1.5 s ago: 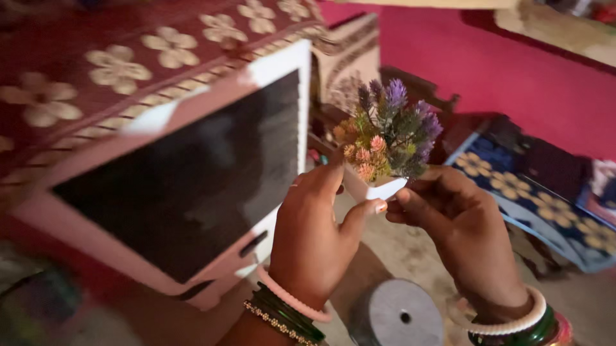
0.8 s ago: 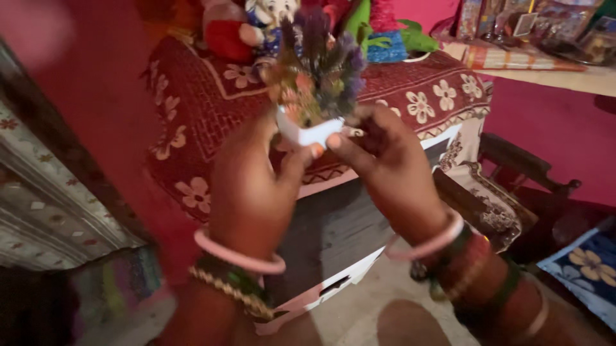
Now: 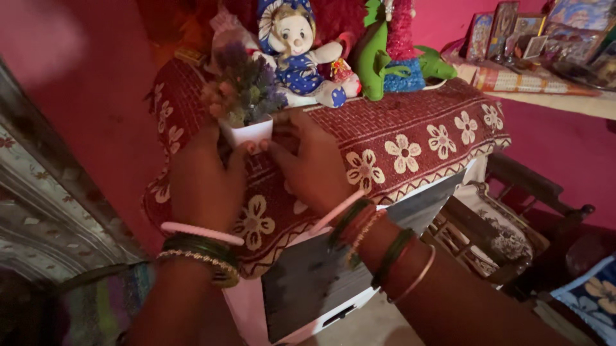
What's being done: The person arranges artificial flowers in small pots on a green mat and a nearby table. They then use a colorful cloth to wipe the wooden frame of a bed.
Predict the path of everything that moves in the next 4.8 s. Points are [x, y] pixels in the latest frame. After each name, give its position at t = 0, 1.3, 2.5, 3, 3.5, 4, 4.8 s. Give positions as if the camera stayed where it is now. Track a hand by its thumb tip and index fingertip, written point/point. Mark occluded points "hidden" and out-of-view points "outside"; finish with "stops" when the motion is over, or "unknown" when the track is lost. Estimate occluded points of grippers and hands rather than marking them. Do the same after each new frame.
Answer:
small purple and peach artificial plant in white pot: [244, 101] [251, 90] [249, 98] [249, 98] hidden hidden hidden
left hand: [245, 144]/[229, 132] [239, 132]/[224, 114] [250, 143]/[201, 110] [366, 220]/[363, 208] outside outside unknown
right hand: [266, 145]/[273, 123] [254, 136]/[270, 119] [265, 130]/[303, 88] [364, 207]/[373, 182] outside outside unknown

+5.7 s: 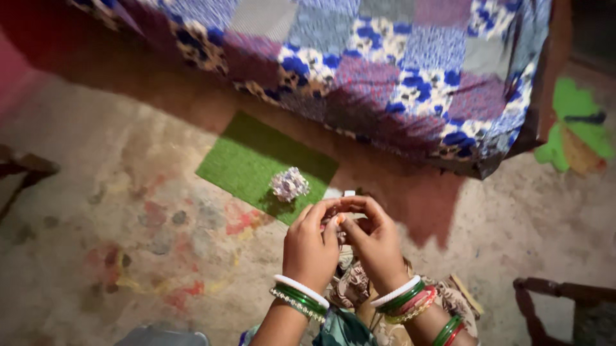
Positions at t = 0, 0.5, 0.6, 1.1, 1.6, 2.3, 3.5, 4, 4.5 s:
small green and yellow artificial plant in white pot: [354, 193] [354, 193] [354, 193] [354, 193] [361, 196] [361, 193] [355, 206] [204, 275] outside
left hand: [335, 219]/[338, 204] [365, 206]/[366, 198] [367, 205]/[368, 198] [360, 205]/[359, 201] [357, 209]/[356, 189] [357, 206]/[353, 190] [356, 229]/[344, 206] [209, 314]/[180, 291] outside
right hand: [342, 217]/[341, 203] [367, 205]/[367, 199] [370, 205]/[369, 198] [362, 207]/[362, 204] [357, 209]/[362, 204] [359, 208]/[359, 202] [367, 231]/[358, 216] [234, 302]/[219, 279] outside

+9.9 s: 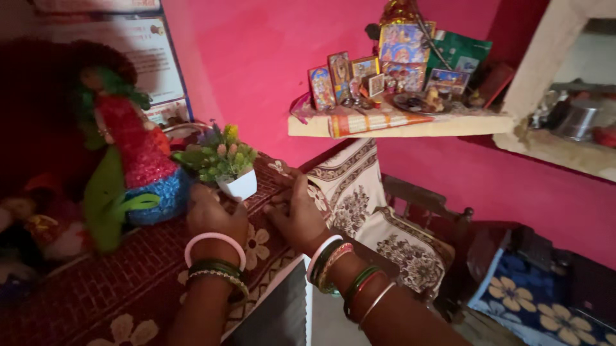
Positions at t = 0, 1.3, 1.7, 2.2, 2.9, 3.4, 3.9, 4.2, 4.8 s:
left hand: [239, 199]/[215, 191] outside unknown
right hand: [266, 209]/[286, 170] outside unknown

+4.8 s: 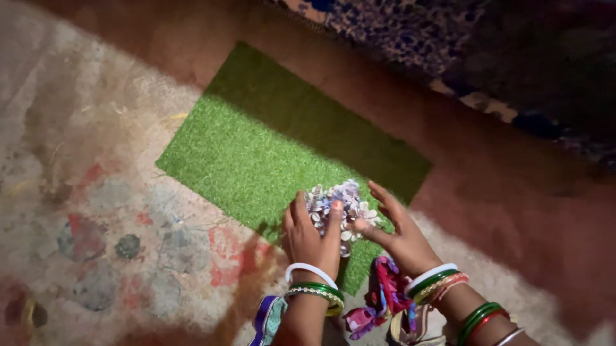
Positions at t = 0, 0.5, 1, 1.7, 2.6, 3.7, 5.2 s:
tall pale lilac artificial flowers in pot: [339, 211] [339, 221] [321, 202] [323, 147] hidden hidden hidden
left hand: [339, 204]/[299, 189] [283, 220]/[307, 218] [309, 197]/[326, 189] [309, 164]/[328, 173] unknown
right hand: [355, 222]/[369, 181] [385, 203]/[364, 210] [365, 203]/[350, 202] [395, 155]/[362, 153] unknown

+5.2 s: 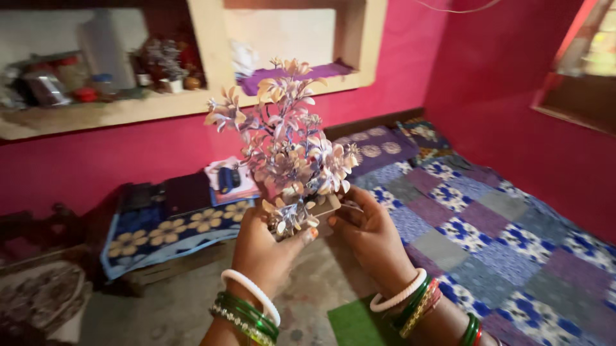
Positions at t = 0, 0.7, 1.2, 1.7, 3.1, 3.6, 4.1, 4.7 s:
tall pale lilac artificial flowers in pot: [289, 154] outside outside hidden hidden hidden hidden hidden
left hand: [315, 233]/[301, 213] outside outside unknown
right hand: [331, 221]/[333, 192] [30, 260]/[41, 219] outside outside unknown

